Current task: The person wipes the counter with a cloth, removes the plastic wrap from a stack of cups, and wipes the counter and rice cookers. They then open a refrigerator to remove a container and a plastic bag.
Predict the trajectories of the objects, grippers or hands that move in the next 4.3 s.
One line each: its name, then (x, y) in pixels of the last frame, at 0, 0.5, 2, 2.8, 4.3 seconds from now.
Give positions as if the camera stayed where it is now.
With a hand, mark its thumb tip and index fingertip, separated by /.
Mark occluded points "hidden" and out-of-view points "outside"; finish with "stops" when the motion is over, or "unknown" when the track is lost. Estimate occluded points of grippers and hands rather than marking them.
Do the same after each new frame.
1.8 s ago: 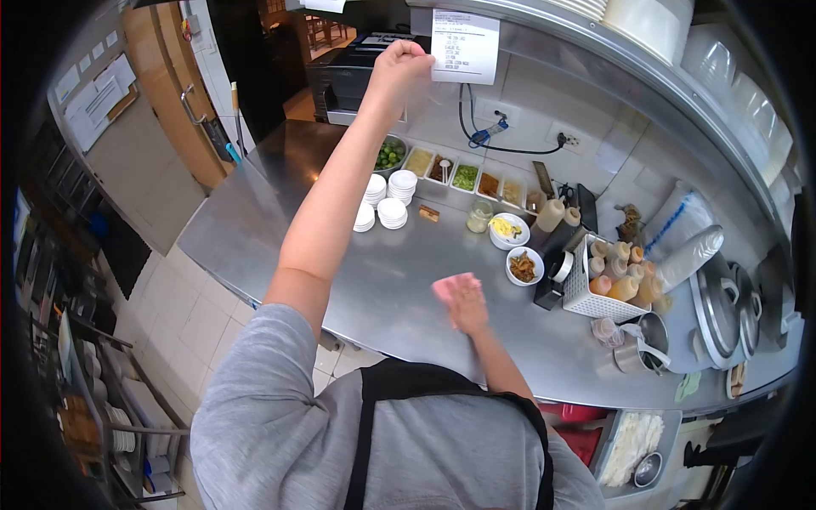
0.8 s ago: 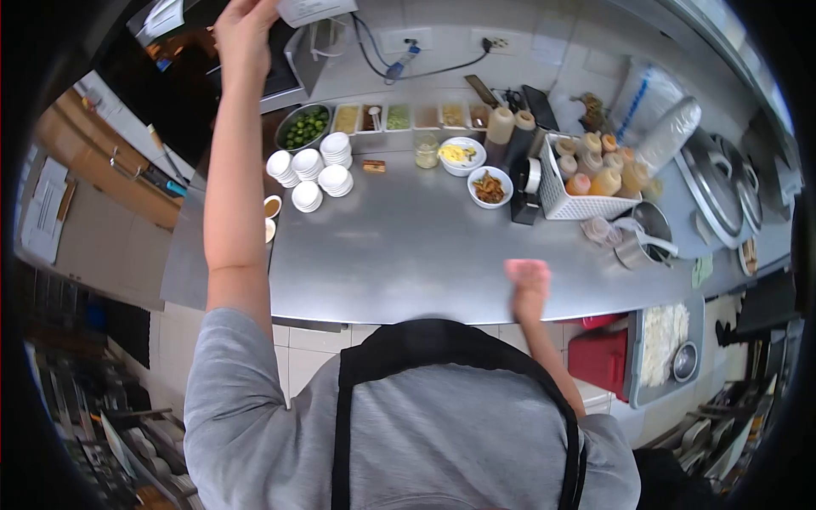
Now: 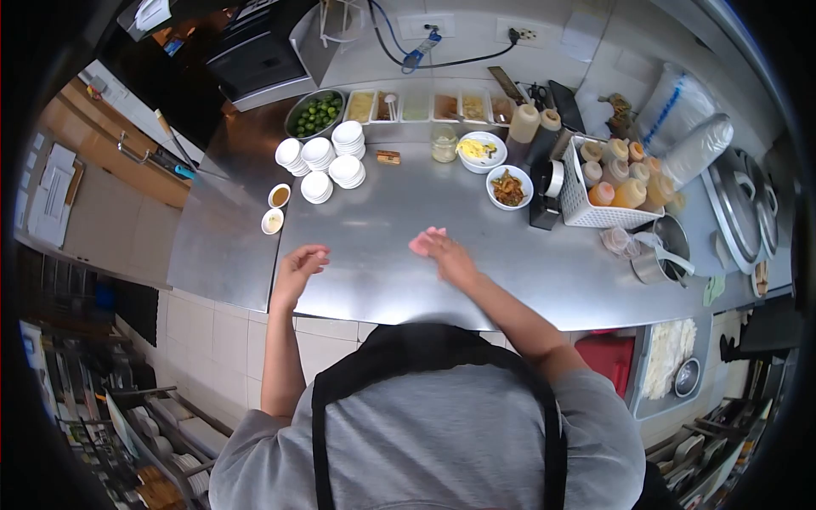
pink cloth: (426, 242) (361, 256) (548, 286) (430, 208) (430, 208)
light wooden clothespin: (389, 157) (389, 157) (435, 233) (345, 230) (449, 384)
dark wooden clothespin: hidden hidden (561, 302) (358, 230) (543, 356)
left hand: (322, 249)/(327, 248) (313, 253)/(317, 252) (427, 223)/(437, 225) (348, 231)/(357, 224) (442, 385)/(447, 379)
right hand: (440, 250)/(431, 231) (370, 264)/(348, 256) (576, 291)/(574, 271) (403, 211)/(395, 200) (547, 359)/(546, 356)

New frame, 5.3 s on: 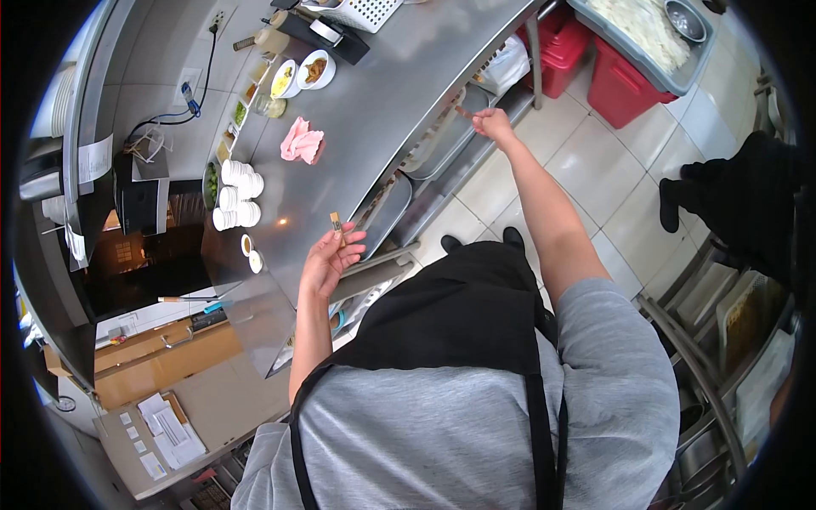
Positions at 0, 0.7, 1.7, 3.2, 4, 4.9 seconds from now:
light wooden clothespin: (337, 227) hidden (339, 203) (442, 139) (451, 116) (451, 107)
dark wooden clothespin: (465, 113) (463, 101) (482, 87) hidden hidden hidden
right hand: (472, 115)/(473, 114) (473, 99)/(473, 69) (488, 78)/(485, 77) (446, 130)/(446, 105) (456, 110)/(458, 100) (451, 95)/(451, 94)

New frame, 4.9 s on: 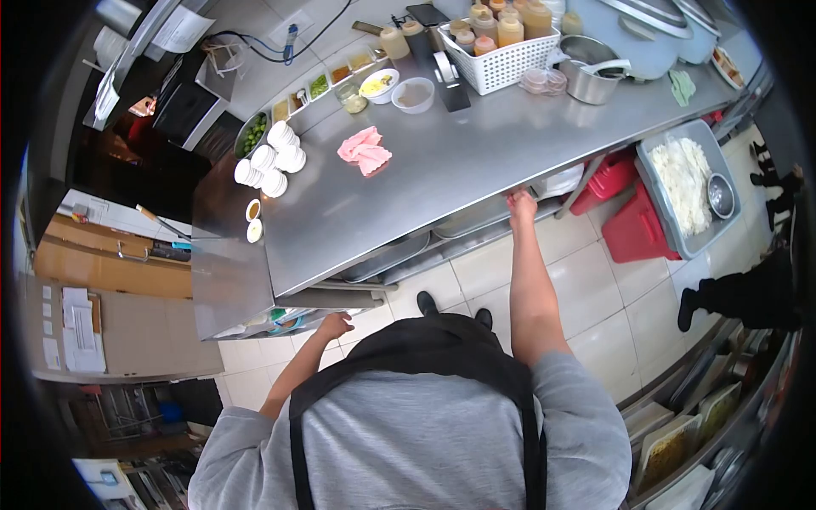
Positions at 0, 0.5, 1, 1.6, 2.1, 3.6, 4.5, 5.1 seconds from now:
pink cloth: (365, 150) (365, 150) (365, 150) (388, 144) (517, 216) (360, 173) stops
left hand: (354, 326)/(349, 317) (385, 297)/(384, 286) (394, 184)/(391, 167) (364, 123)/(366, 120) (448, 123)/(451, 120) (327, 126)/(295, 112) (327, 44)/(310, 38) (397, 22)/(387, 19)
right hand: (514, 184)/(513, 183) (545, 330)/(552, 334) (549, 311)/(551, 312) (515, 248)/(520, 242) (545, 220)/(549, 217) unknown

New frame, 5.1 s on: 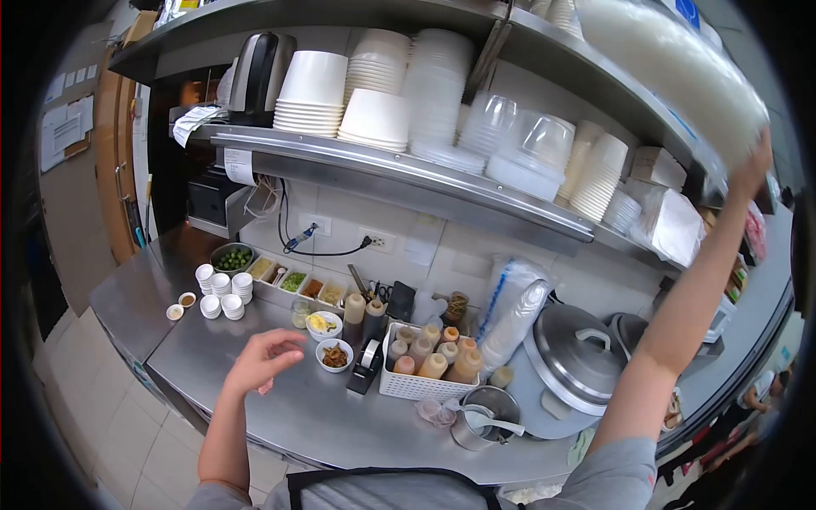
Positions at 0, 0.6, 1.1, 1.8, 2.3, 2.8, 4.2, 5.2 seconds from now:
tall stack of white paper cups: (676, 76) (376, 421) (363, 406) (368, 431) (364, 429) (355, 403) (346, 393) (346, 393)
clear plastic wrap: (676, 76) (374, 419) (364, 400) (384, 432) (373, 420) (370, 363) (374, 370) (295, 398)
left hand: (299, 353)/(302, 341) (349, 416)/(352, 383) (366, 404)/(355, 358) (372, 420)/(370, 398) (370, 415)/(371, 396) (353, 376)/(348, 369) (316, 361)/(322, 354) (299, 368)/(303, 370)
right hand: (744, 121)/(749, 110) (388, 384)/(386, 376) (386, 374)/(383, 372) (395, 379)/(398, 377) (391, 393)/(392, 389) (381, 388)/(386, 374) (411, 379)/(403, 370) (440, 359)/(443, 346)

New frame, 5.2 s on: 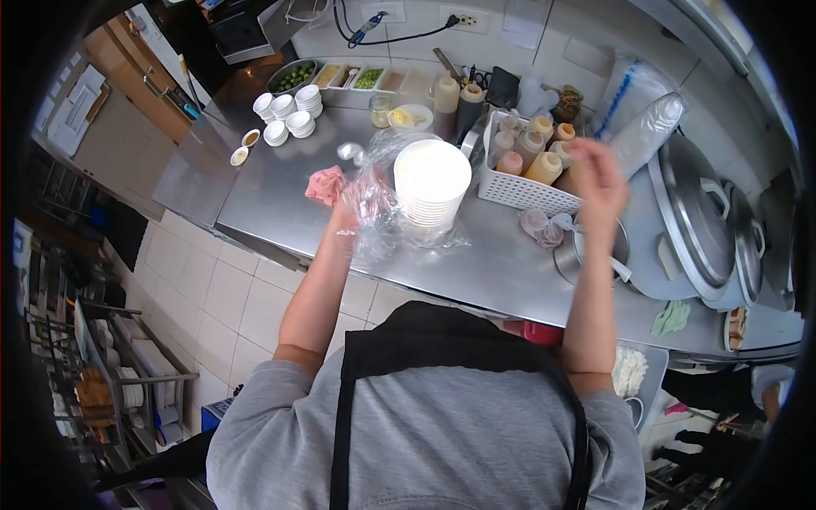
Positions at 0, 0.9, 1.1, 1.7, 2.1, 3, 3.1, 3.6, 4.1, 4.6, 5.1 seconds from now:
tall stack of white paper cups: (430, 191) (445, 220) stops
clear plastic wrap: (376, 210) (387, 173) (414, 155) stops
short stack of white paper cups: hidden hidden hidden hidden hidden hidden hidden hidden (695, 40) (256, 196) (327, 211)
left hand: (376, 172)/(382, 174) (370, 191)/(372, 187) (362, 186)/(358, 179) (426, 21)/outside unknown
right hand: (570, 156)/(575, 138) (485, 250)/(493, 243) (563, 197)/(569, 186) unknown

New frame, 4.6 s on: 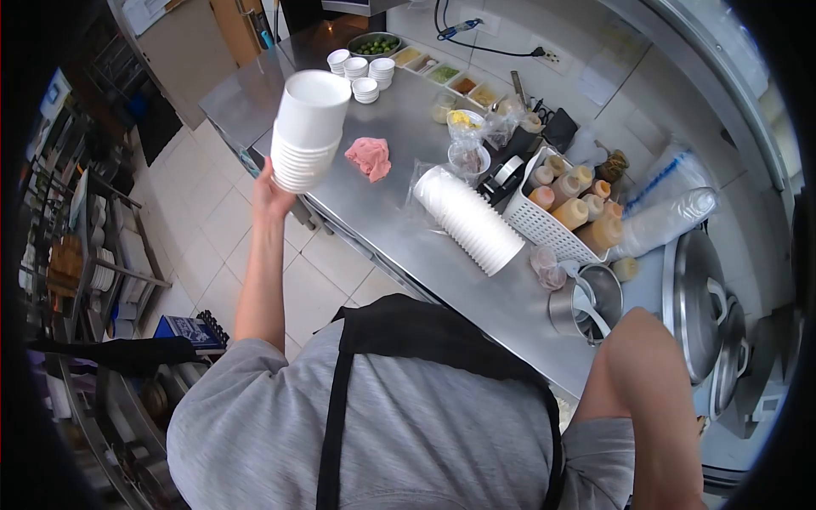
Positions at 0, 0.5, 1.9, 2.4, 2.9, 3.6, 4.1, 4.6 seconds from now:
tall stack of white paper cups: (469, 219) (469, 219) (474, 225) (678, 238) hidden hidden hidden hidden
clear plastic wrap: (456, 156) (456, 156) (461, 158) (448, 191) (441, 224) (425, 207) (281, 236) (323, 257)
short stack of white paper cups: (307, 130) (362, 175) (374, 156) stops
left hand: (268, 151)/(287, 139) (334, 182)/(351, 177) (438, 179)/(431, 176) (419, 140)/(423, 153) (426, 173)/(428, 186) (405, 183)/(394, 192) (231, 169)/(226, 187) (321, 194)/(321, 184)

